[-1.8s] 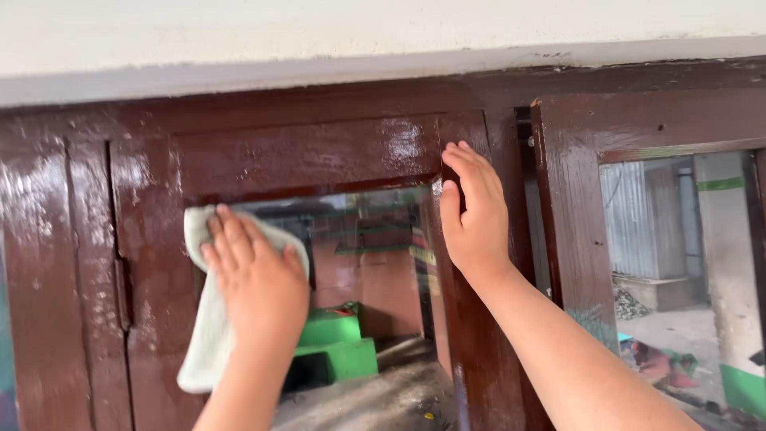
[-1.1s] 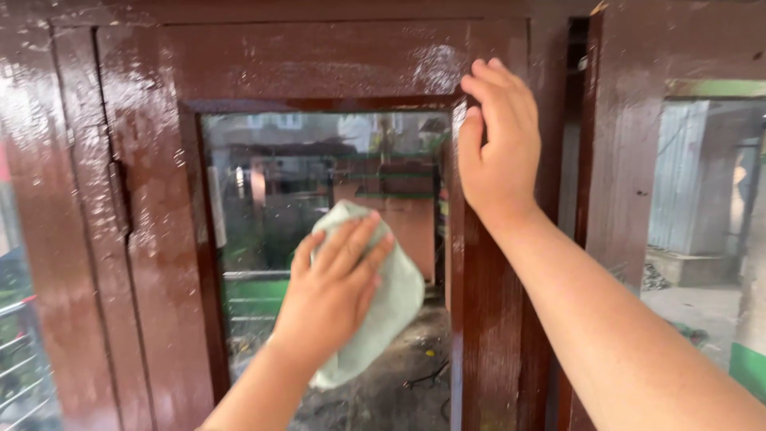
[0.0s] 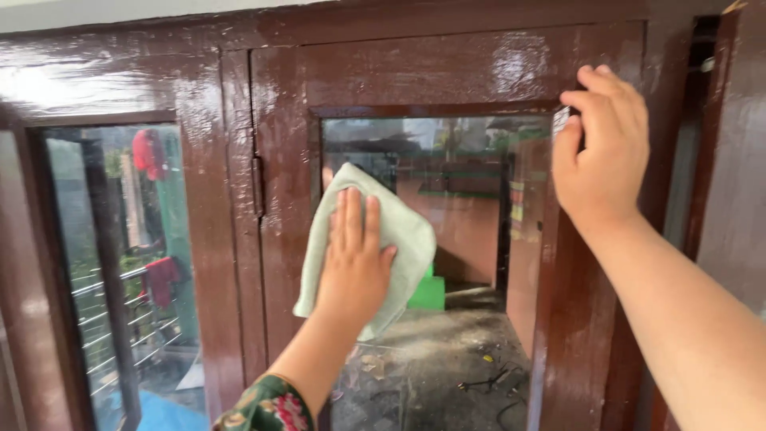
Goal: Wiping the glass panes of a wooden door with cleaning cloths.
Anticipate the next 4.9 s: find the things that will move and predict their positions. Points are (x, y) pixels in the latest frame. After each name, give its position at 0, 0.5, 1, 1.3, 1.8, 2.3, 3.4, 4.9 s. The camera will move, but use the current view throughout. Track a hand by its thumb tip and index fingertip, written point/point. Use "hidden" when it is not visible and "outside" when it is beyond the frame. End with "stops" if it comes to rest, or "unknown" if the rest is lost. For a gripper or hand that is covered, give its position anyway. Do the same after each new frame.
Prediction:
pale green cleaning cloth: (365, 249) (459, 192) (385, 198) (448, 237) (472, 201) (449, 306) (368, 202) (388, 231)
left hand: (393, 246)/(368, 195) (486, 176)/(440, 130) (419, 182)/(383, 137) (485, 249)/(485, 192) (517, 206)/(518, 147) (468, 326)/(492, 273) (408, 212)/(391, 156) (430, 231)/(406, 177)
right hand: (578, 121)/(570, 109) (582, 119)/(575, 107) (579, 121)/(574, 105) (584, 122)/(577, 105) (583, 126)/(573, 112) (579, 128)/(566, 117) (444, 201)/(450, 166) (628, 342)/(625, 312)

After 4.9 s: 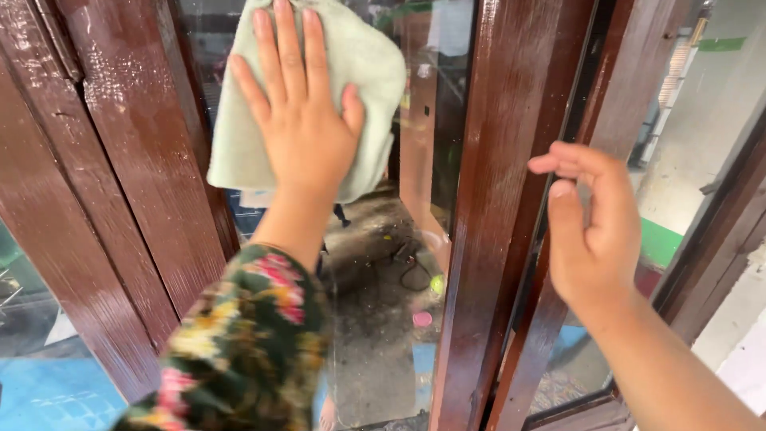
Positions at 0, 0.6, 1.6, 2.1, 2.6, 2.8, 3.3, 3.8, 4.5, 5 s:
pale green cleaning cloth: (305, 105) (385, 166) (350, 41) (319, 46) (319, 52) (294, 21) (257, 33) (263, 19) (263, 13) (383, 29)
left hand: (355, 102)/(319, 28) (415, 183)/(423, 122) (324, 81)/outside (207, 114)/(158, 22) (161, 103)/(116, 21) (162, 101)/(115, 19) (162, 105)/(113, 22) (158, 103)/(109, 21) stops
right hand: (560, 182)/(558, 157) (532, 184)/(521, 168) (314, 16)/outside (268, 11)/outside (280, 48)/(254, 1) outside (225, 1)/outside outside outside outside

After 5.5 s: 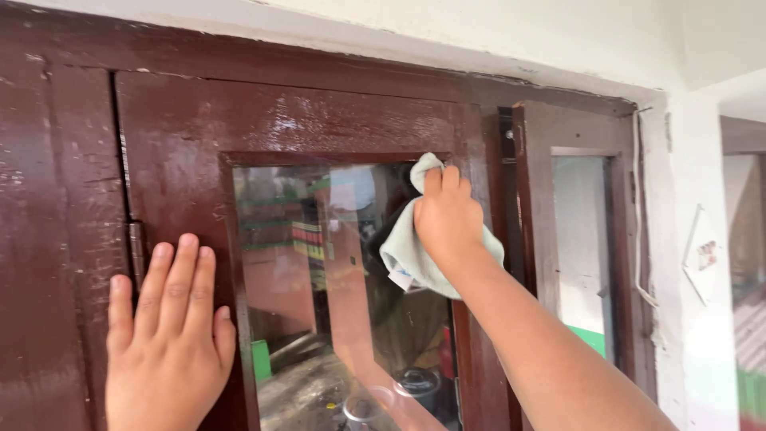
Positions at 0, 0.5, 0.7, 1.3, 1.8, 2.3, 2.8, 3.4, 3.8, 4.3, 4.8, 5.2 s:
pale green cleaning cloth: (437, 233) (437, 238) (438, 238) (447, 245) (434, 253) (367, 414) (350, 364) (338, 349) outside (360, 415) outside outside
left hand: (218, 307)/(202, 250) (216, 310)/(198, 252) (214, 308)/(196, 249) (216, 310)/(197, 252) (226, 305)/(206, 247) (228, 309)/(208, 248) (236, 346)/(212, 283) outside/(222, 373) outside/(216, 406) outside/(216, 408) outside/(250, 417) outside/(257, 418)
right hand: (425, 203)/(430, 178) (420, 206)/(434, 183) (419, 202)/(419, 188) (431, 218)/(420, 188) (402, 225)/(404, 189) (337, 425)/(308, 399) (325, 381)/(306, 344) (299, 361)/(294, 316) outside (321, 416)/(334, 365) outside outside

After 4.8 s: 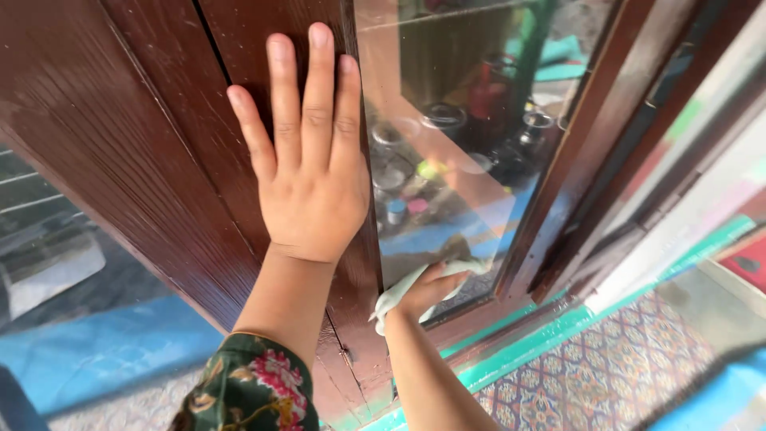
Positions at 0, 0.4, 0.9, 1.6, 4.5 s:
pale green cleaning cloth: (425, 285) (439, 172) (425, 119) (443, 24) (509, 129)
left hand: (334, 121)/(338, 54) (343, 123)/(345, 59) (347, 124)/(335, 65) (324, 137)/(328, 69) (449, 150)/(455, 95)
right hand: (437, 254)/(465, 248) (416, 169)/(455, 139) (381, 137)/(400, 81) outside (495, 120)/(501, 78)

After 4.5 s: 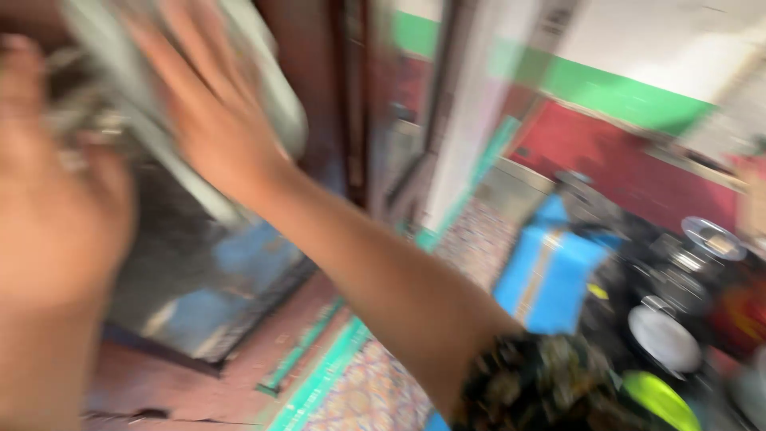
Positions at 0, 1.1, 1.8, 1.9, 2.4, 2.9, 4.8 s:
pale green cleaning cloth: (197, 96) outside (198, 265) (136, 211) (224, 298) (232, 320) (261, 191)
left hand: (83, 147)/(18, 68) (132, 135)/(36, 32) (102, 173)/(15, 73) (42, 222)/outside outside outside outside
right hand: (175, 87)/(142, 32) outside (135, 281)/(165, 248) (44, 231)/(94, 165) (234, 261)/(251, 243) (236, 305)/(254, 288) (260, 180)/(283, 167)

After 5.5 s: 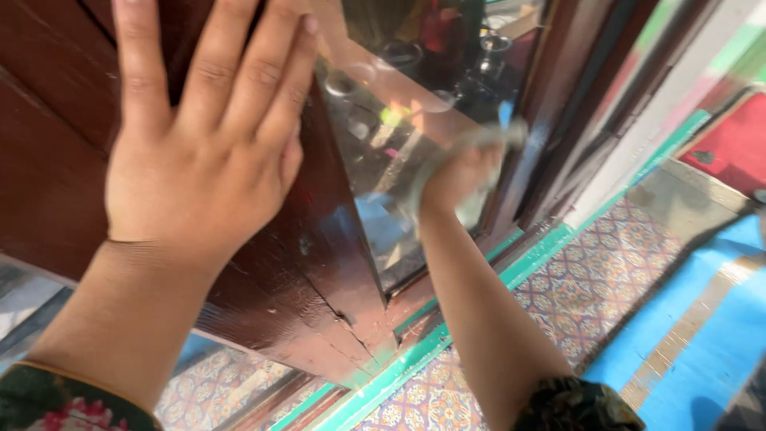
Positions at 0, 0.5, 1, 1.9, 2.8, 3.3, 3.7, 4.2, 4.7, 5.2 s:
pale green cleaning cloth: (461, 170) (428, 229) (453, 155) (400, 297) (365, 281) (419, 320) (566, 291) (742, 316) outside outside
left hand: (280, 131)/(284, 46) (255, 141)/(264, 64) (267, 117)/(276, 26) (264, 139)/(262, 40) (268, 104)/outside (245, 130)/(237, 103) (485, 240)/(471, 203) (708, 333)/(680, 277) outside outside
right hand: (474, 142)/(493, 135) (429, 212)/(452, 196) (460, 134)/(486, 118) (404, 281)/(414, 276) (377, 251)/(380, 241) (426, 293)/(432, 286) (568, 268)/(575, 266) (758, 297)/(755, 290) outside outside

